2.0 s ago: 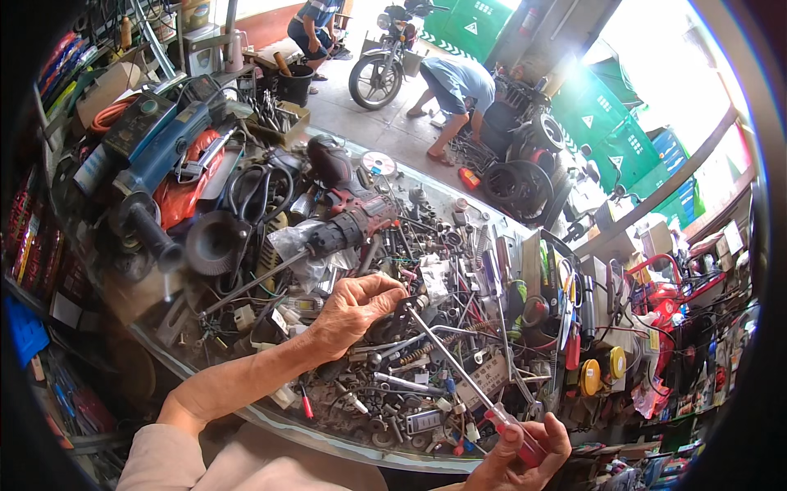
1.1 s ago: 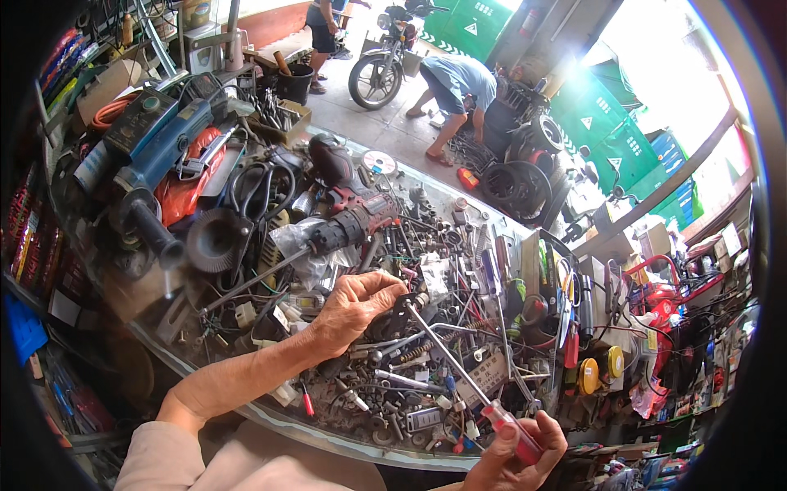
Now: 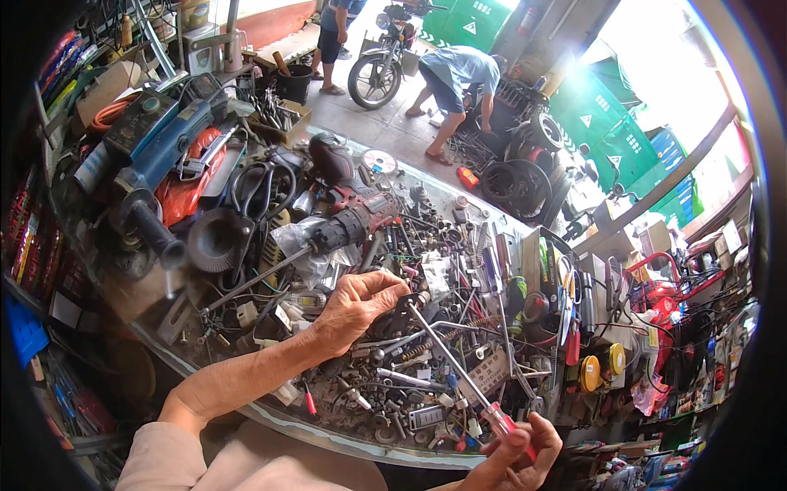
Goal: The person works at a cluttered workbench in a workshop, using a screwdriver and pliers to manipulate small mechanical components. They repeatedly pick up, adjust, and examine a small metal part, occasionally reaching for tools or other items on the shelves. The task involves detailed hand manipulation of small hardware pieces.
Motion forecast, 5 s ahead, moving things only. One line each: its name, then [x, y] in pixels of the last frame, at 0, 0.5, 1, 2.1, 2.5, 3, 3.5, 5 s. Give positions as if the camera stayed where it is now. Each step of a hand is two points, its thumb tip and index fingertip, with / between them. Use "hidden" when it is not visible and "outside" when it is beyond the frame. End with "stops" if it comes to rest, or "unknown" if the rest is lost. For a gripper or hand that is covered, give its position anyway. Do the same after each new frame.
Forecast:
long red-handled screwdriver: [481, 395] [480, 394] [483, 395] [476, 398] [479, 397] [465, 397] stops
left hand: [402, 292]/[409, 294] [401, 291]/[408, 293] [405, 294]/[412, 298] [402, 292]/[409, 296] [402, 292]/[409, 296] [397, 284]/[406, 289] [396, 282]/[402, 290] [384, 280]/[391, 286]
right hand: [512, 428]/[542, 412] [515, 422]/[542, 409] [517, 421]/[549, 412] [505, 435]/[552, 418] [514, 432]/[549, 414] [484, 432]/[520, 417] [499, 427]/[519, 410] [485, 432]/[523, 421]

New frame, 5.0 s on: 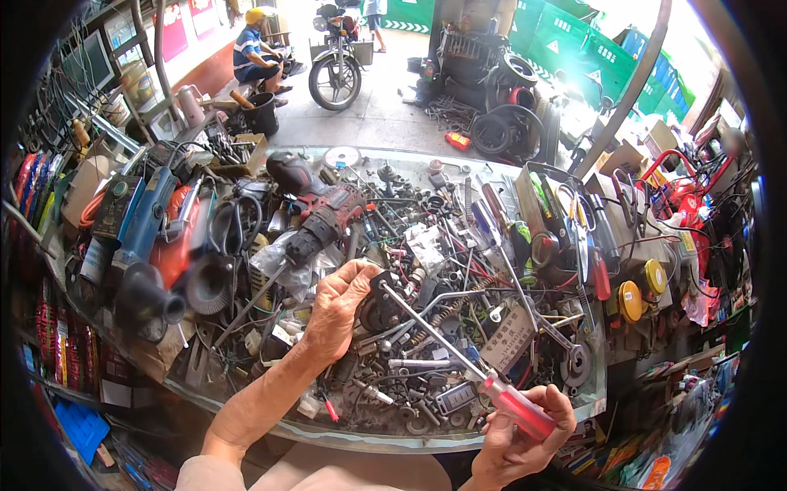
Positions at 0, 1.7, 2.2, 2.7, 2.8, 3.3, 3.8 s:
long red-handled screwdriver: [477, 371] [474, 365] [482, 366] [490, 311] [487, 306] [454, 301] [454, 301]
round black horn with mounting bracket: [380, 307] [380, 306] [381, 307] [382, 306] [382, 308] [392, 312] [394, 327]
small metal screw: [382, 285] [382, 285] [382, 285] [382, 285] [385, 287] [396, 301] [408, 314]
left hand: [370, 271]/[380, 274] [370, 271]/[381, 274] [374, 272]/[385, 275] [378, 270]/[385, 280] [378, 270]/[386, 279] [391, 284]/[396, 289] [405, 305]/[402, 307]
right hand: [506, 408]/[555, 384] [507, 405]/[550, 378] [518, 412]/[559, 387] [501, 351]/[516, 351] [493, 347]/[506, 345] [404, 327]/[422, 306] [404, 327]/[418, 317]

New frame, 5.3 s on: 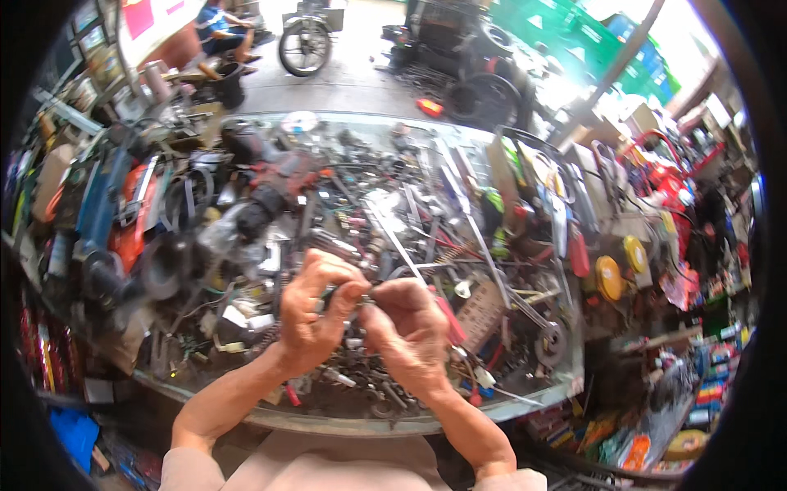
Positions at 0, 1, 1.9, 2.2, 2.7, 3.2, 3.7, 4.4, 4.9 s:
round black horn with mounting bracket: [349, 309] [353, 307] hidden hidden [368, 302] [387, 301] hidden hidden hidden
small metal screw: [366, 298] [364, 299] hidden hidden hidden hidden hidden hidden [589, 477]
left hand: [360, 287]/[356, 288] [350, 282]/[345, 285] [374, 294]/[371, 288] [375, 294]/[367, 289] [373, 289]/[360, 281] [365, 292]/[355, 287] [299, 259]/[304, 251] [535, 448]/[547, 449] [573, 476]/[582, 474]
right hand: [363, 308]/[371, 299] [351, 304]/[361, 290] [377, 307]/[387, 295] [375, 314]/[390, 297] [397, 304]/[410, 292] [417, 311]/[421, 302] [437, 357]/[448, 343] [582, 478]/[584, 478] outside

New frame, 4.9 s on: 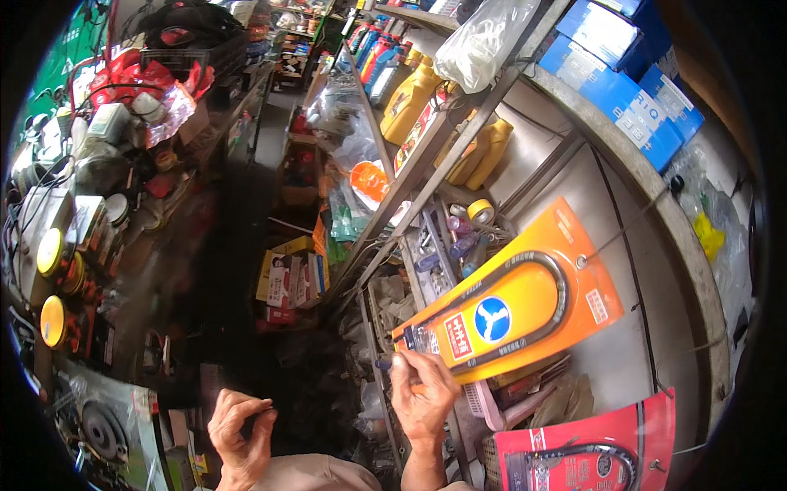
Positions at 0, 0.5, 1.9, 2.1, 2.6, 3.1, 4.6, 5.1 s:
small whitish tape roll: [457, 212] [457, 212] [457, 212] [457, 212] [501, 243] [488, 247] [474, 258] [474, 258]
small metal screw: [271, 404] [344, 301] [356, 325] [354, 326] [344, 313] [361, 281] [344, 300] [340, 301]
left hand: [271, 413]/[267, 408] [343, 305]/[339, 299] [354, 323]/[354, 322] [352, 326]/[353, 323] [342, 312]/[343, 313] [359, 282]/[362, 278] [343, 298]/[344, 302] [337, 300]/[338, 303]
right hand: [397, 359]/[404, 352] [433, 254]/[447, 246] [450, 249]/[495, 245] [438, 229]/[470, 210] [490, 246]/[512, 238] [470, 252]/[493, 239] [422, 301]/[444, 294] [435, 300]/[441, 301]

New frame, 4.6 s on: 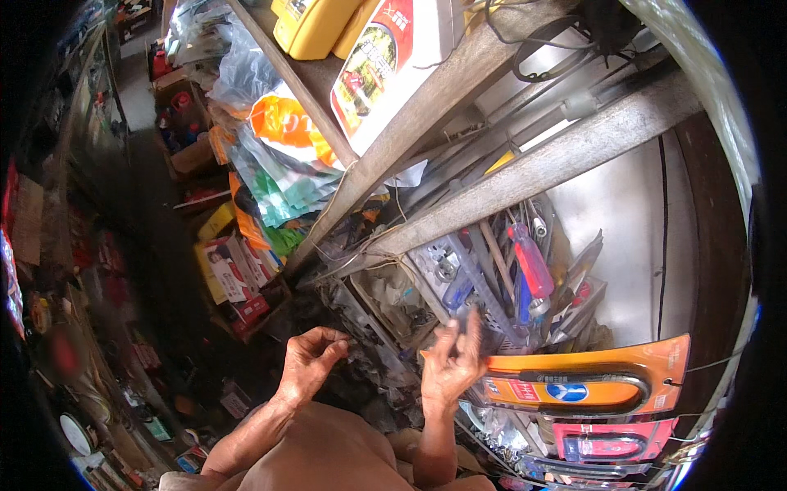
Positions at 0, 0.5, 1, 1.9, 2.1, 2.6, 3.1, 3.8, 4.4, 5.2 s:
small silver open-end wrench: hidden hidden hidden hidden hidden [471, 304] [460, 359] [454, 412] outside outside
small metal screw: [347, 342] [340, 343] [331, 347] [343, 339] [344, 340] [333, 343] [355, 350] hidden hidden hidden
left hand: [345, 344]/[346, 343] [337, 345]/[339, 345] [329, 348]/[331, 349] [338, 341]/[339, 342] [339, 342]/[341, 341] [330, 344]/[331, 343] [353, 350]/[354, 349] [418, 425]/[419, 405] outside/[410, 490] outside
right hand: [452, 324]/[476, 305] [467, 316]/[474, 314] [457, 326]/[482, 310] [455, 313]/[477, 302] [454, 313]/[471, 303] [472, 301]/[478, 293] [453, 355]/[470, 350] [511, 413]/[497, 415] outside/[413, 488] outside

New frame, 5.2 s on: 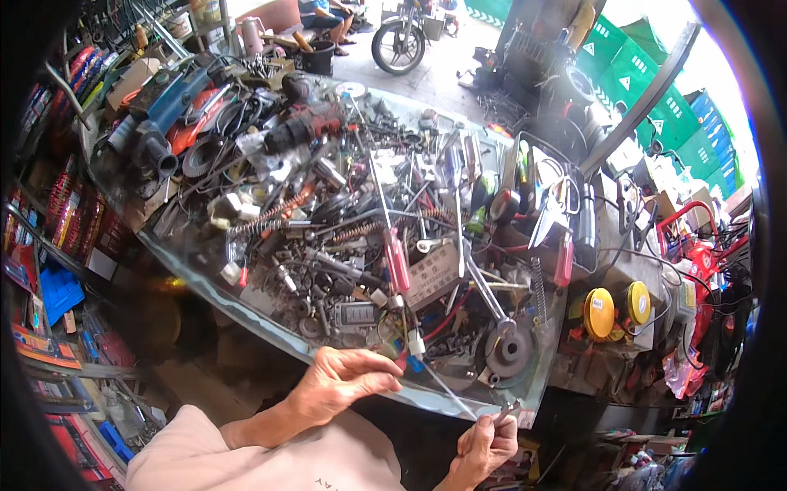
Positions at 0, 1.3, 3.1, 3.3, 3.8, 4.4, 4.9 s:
round black horn with mounting bracket: [341, 209] [341, 209] [341, 209] [341, 209] [341, 209] [390, 272] [355, 278]
small silver open-end wrench: [503, 415] [508, 317] hidden hidden hidden hidden hidden
left hand: [391, 384]/[400, 374] [358, 235]/[360, 222] [295, 167]/[293, 159] [303, 177]/[303, 167] [318, 177]/[320, 169] [333, 195]/[340, 185] [352, 245]/[367, 234]
right hand: [492, 413]/[488, 429] [491, 322]/[488, 331] [543, 376]/[549, 376] [530, 342]/[537, 338] [327, 224]/[371, 196] [418, 225]/[441, 199] [370, 247]/[377, 244]

